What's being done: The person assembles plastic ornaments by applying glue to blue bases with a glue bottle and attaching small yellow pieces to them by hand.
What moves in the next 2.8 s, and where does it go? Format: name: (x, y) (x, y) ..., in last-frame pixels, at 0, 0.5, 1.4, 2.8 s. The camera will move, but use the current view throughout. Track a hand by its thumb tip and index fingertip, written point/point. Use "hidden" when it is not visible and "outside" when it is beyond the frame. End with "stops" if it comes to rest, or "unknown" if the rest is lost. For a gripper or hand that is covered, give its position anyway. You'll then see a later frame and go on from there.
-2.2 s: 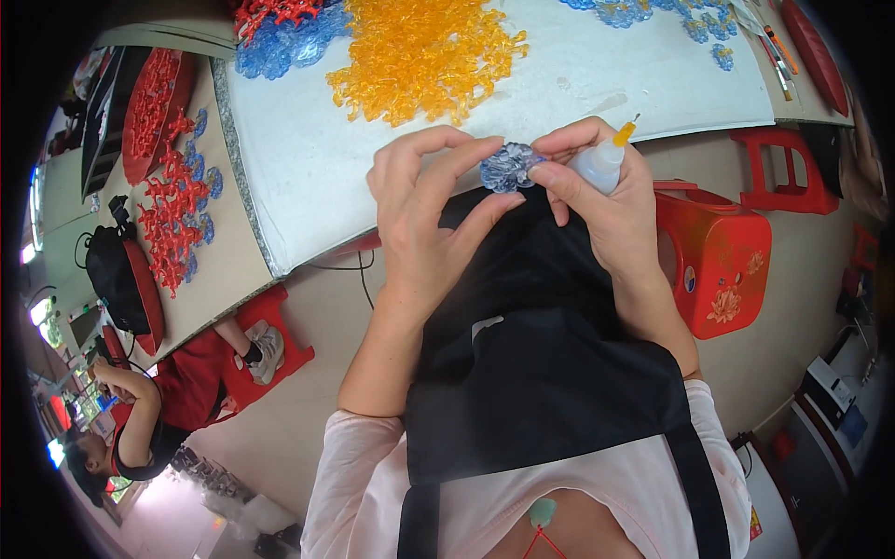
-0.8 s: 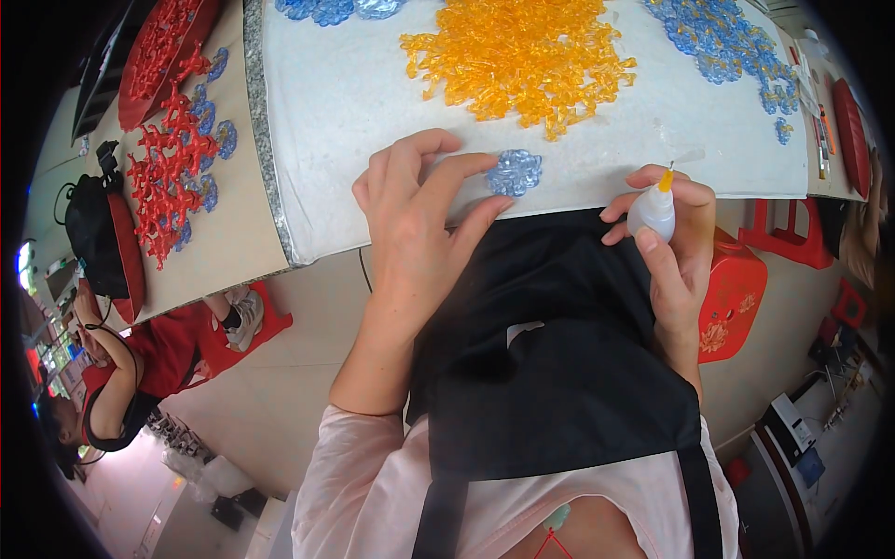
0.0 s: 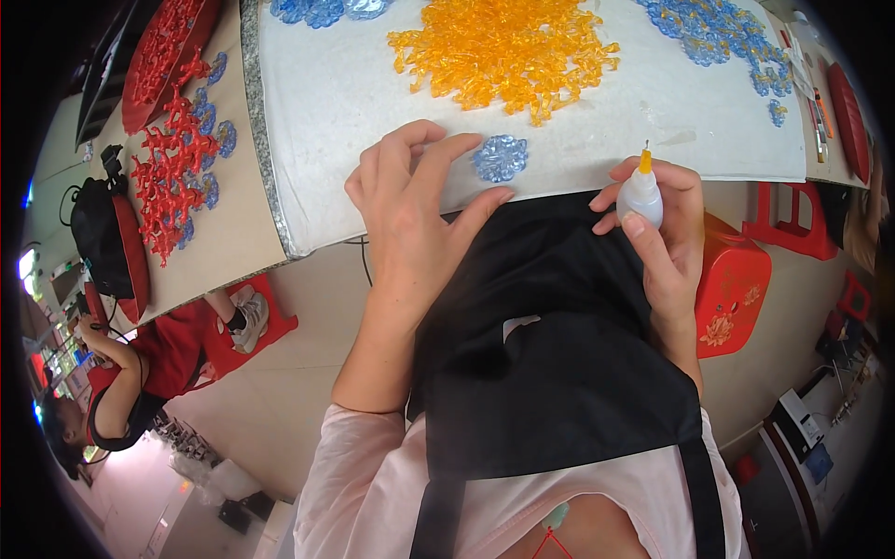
glue bottle with yellow nozzle: (640, 196) (660, 203) (660, 200) (627, 197)
left hand: (490, 193)/(472, 146) (495, 173)/(484, 128) (357, 17)/(348, 3) (459, 190)/(446, 140)
right hand: (626, 218)/(638, 165) (641, 221)/(657, 173) (651, 217)/(661, 172) (615, 219)/(623, 164)

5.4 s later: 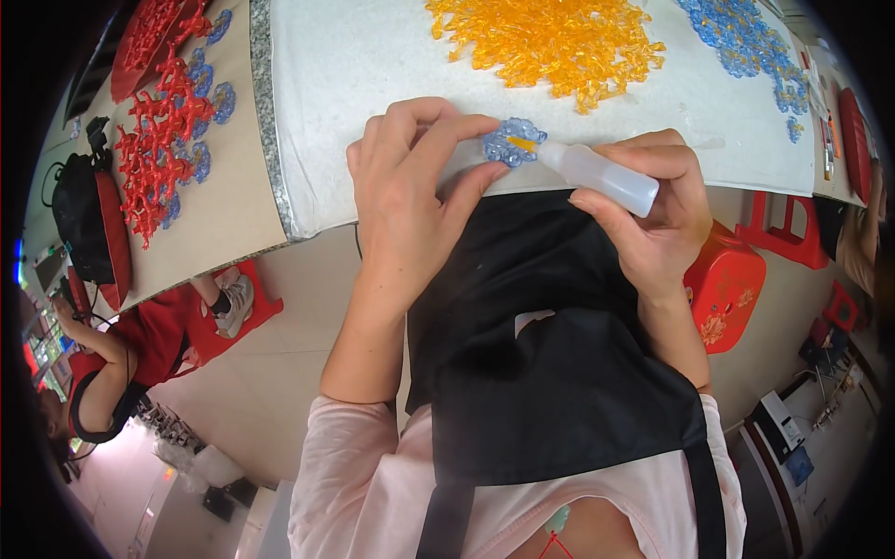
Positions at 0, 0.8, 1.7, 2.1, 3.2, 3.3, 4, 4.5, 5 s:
glue bottle with yellow nozzle: (594, 172) (680, 164) (673, 192) (624, 237) (598, 116) (595, 113) (578, 106) (570, 105) (559, 104)
blue plastic flower base: (513, 143) (536, 150) stops
small yellow plastic piece: hidden (452, 52) (462, 83) (558, 247) (537, 136) (535, 136) (533, 136) (528, 134) (526, 130)
left hand: (492, 170)/(487, 127) (455, 70)/(441, 45) (451, 102)/(456, 78) (543, 255)/(565, 231) (519, 168)/(510, 129) (519, 169)/(510, 129) (523, 167)/(508, 131) (519, 162)/(502, 133) (519, 160)/(503, 126)
right hand: (565, 200)/(611, 155) (649, 182)/(694, 155) (616, 189)/(641, 161) (563, 256)/(562, 224) (560, 133)/(570, 125) (557, 132)/(567, 123) (548, 130)/(564, 110) (546, 130)/(555, 105) (537, 125)/(553, 97)

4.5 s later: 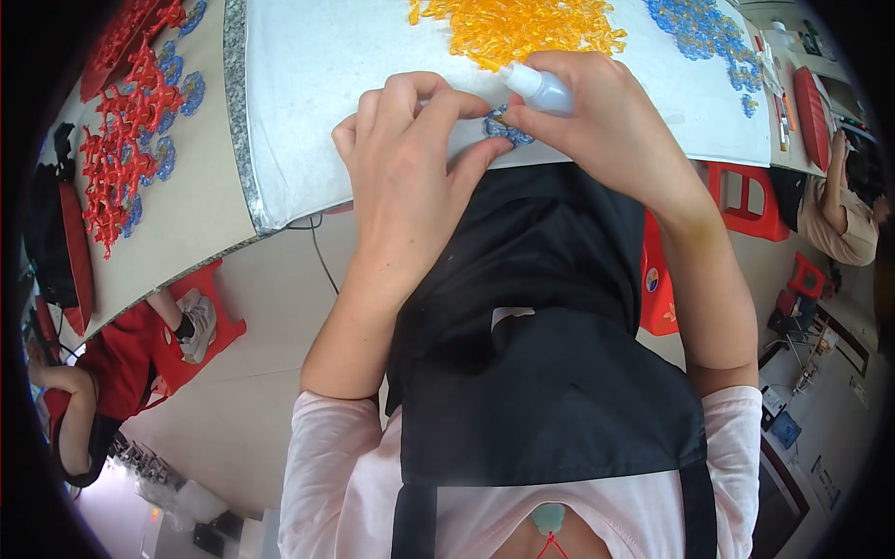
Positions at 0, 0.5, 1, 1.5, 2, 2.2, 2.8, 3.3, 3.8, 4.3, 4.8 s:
glue bottle with yellow nozzle: (538, 88) (528, 87) (523, 88) (526, 86) (524, 88) (518, 85) (717, 199) (721, 200) (695, 198) (676, 202) (648, 189)
blue plastic flower base: (506, 127) (506, 125) (502, 125) (504, 123) (504, 126) (500, 126) (652, 109) (722, 81) stops
blue plastic flower base: hidden hidden hidden hidden hidden hidden hidden hidden (335, 51) (394, 95) (476, 125)
left hand: (489, 145)/(475, 115) (489, 143)/(475, 109) (489, 142)/(473, 110) (491, 142)/(473, 110) (490, 144)/(474, 111) (487, 146)/(476, 110) (633, 120)/(642, 98) outside (352, 63)/(336, 18) (421, 126)/(409, 49) (462, 156)/(456, 105)
right hand: (517, 112)/(523, 89) (508, 107)/(521, 82) (509, 107)/(516, 82) (508, 107)/(516, 84) (511, 110)/(519, 90) (505, 106)/(515, 84) (683, 181)/(687, 179) (693, 186)/(696, 178) (656, 185)/(662, 178) (635, 195)/(642, 187) (636, 206)/(651, 161)

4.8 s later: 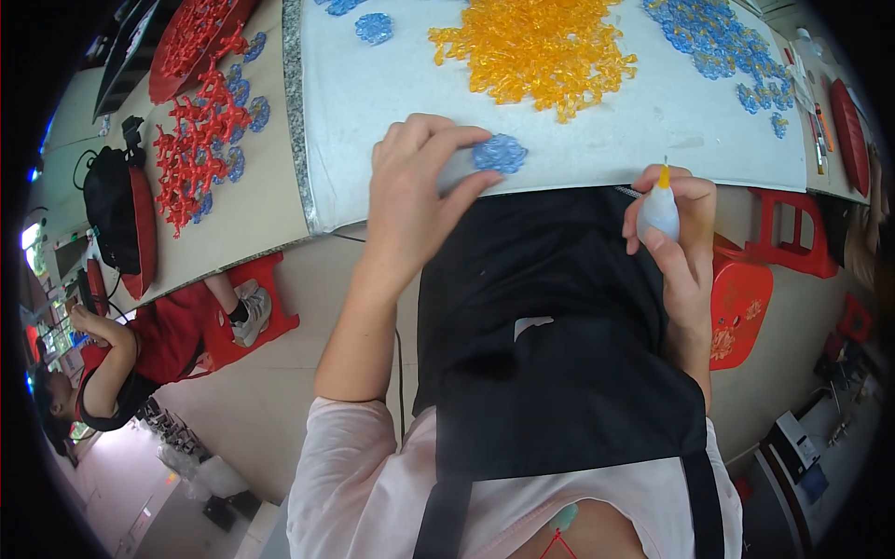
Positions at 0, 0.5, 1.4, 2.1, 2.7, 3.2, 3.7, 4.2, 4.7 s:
glue bottle with yellow nozzle: (659, 212) (651, 165) (609, 179) (605, 182) (608, 182) (676, 176) (679, 181) (659, 185) (602, 228)
blue plastic flower base: (499, 154) (534, 156) stops
small yellow plastic piece: hidden hidden hidden hidden hidden hidden (572, 128) (610, 172) (552, 250)
left hand: (487, 182)/(479, 136) (520, 185)/(512, 138) (516, 182)/(513, 142) (518, 180)/(515, 143) (517, 180)/(513, 141) (546, 95)/(561, 69) (559, 114)/(567, 102) (573, 174)/(587, 163) (529, 266)/(542, 259)
right hand: (648, 230)/(660, 184) (635, 186)/(655, 146) (580, 197)/(612, 159) (575, 201)/(609, 162) (575, 200)/(609, 166) (644, 189)/(673, 157) (640, 179)/(677, 155) (616, 189)/(613, 168) (559, 254)/(561, 242)

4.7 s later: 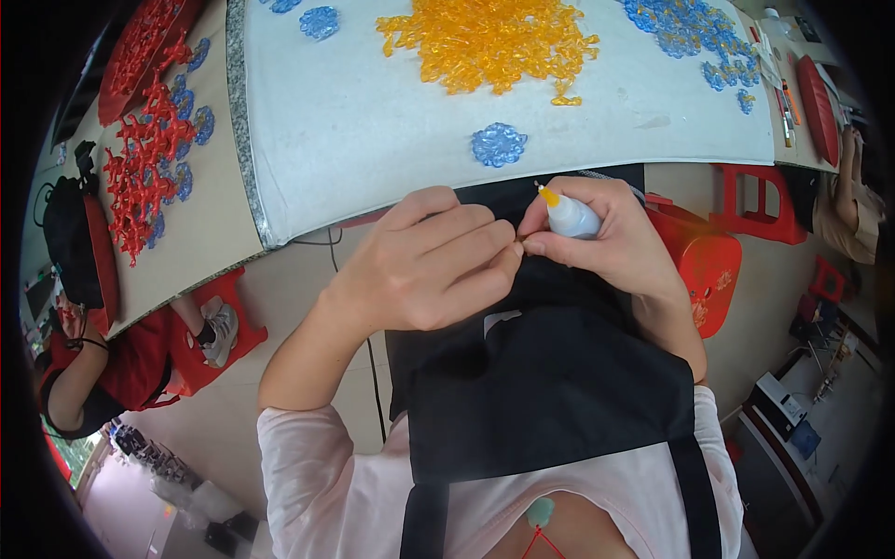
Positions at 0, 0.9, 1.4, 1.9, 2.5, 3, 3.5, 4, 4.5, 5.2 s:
glue bottle with yellow nozzle: (571, 215) (545, 113) (533, 113) (518, 106) (519, 102) (516, 99) (535, 99) (668, 191) (722, 243) (660, 217)
blue plastic flower base: (498, 144) (502, 146) (501, 145) (497, 139) (496, 138) (495, 135) (495, 138) (524, 143) (722, 107) (719, 104)
small yellow plastic piece: (520, 242) (501, 139) (497, 137) (490, 132) (490, 133) (489, 130) (488, 134) (527, 137) hidden hidden
left hand: (497, 259)/(511, 252) (483, 167)/(476, 131) (484, 165)/(476, 131) (476, 159)/(432, 136) (480, 154)/(434, 133) (478, 152)/(435, 129) (472, 157)/(437, 122) (501, 169)/(506, 130) (706, 116)/(715, 75) (326, 32)/(308, 10)
right hand: (528, 245)/(528, 233) (513, 130)/(523, 121) (505, 129)/(519, 110) (497, 125)/(511, 103) (496, 125)/(508, 100) (499, 123)/(512, 102) (507, 119)/(518, 95) (621, 192)/(629, 176) (690, 228)/(699, 215) (616, 211)/(624, 197)

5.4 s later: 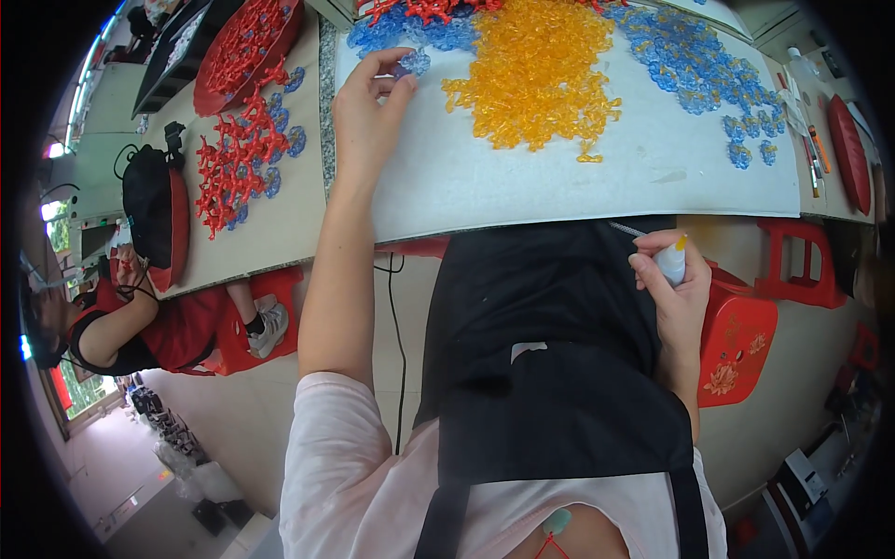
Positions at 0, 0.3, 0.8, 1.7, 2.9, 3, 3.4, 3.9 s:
glue bottle with yellow nozzle: (671, 261) (668, 256) (700, 267) (662, 262) (661, 252) (667, 251) (656, 252) (652, 257)
blue plastic flower base: (413, 64) (547, 53) hidden hidden hidden hidden hidden hidden
bunch of blue plastic bases: (408, 32) (408, 32) (408, 32) (424, 54) (421, 67) stops
left hand: (412, 79)/(407, 58) (526, 61)/(524, 33) outside (437, 24)/(405, 3) outside outside (465, 17)/(463, 3) (467, 31)/(450, 15)
right hand: (631, 258)/(639, 246) (632, 253)/(640, 242) (669, 259)/(676, 249) (627, 260)/(635, 251) (629, 253)/(634, 244) (634, 249)/(640, 241) (623, 252)/(629, 241) (620, 258)/(625, 247)

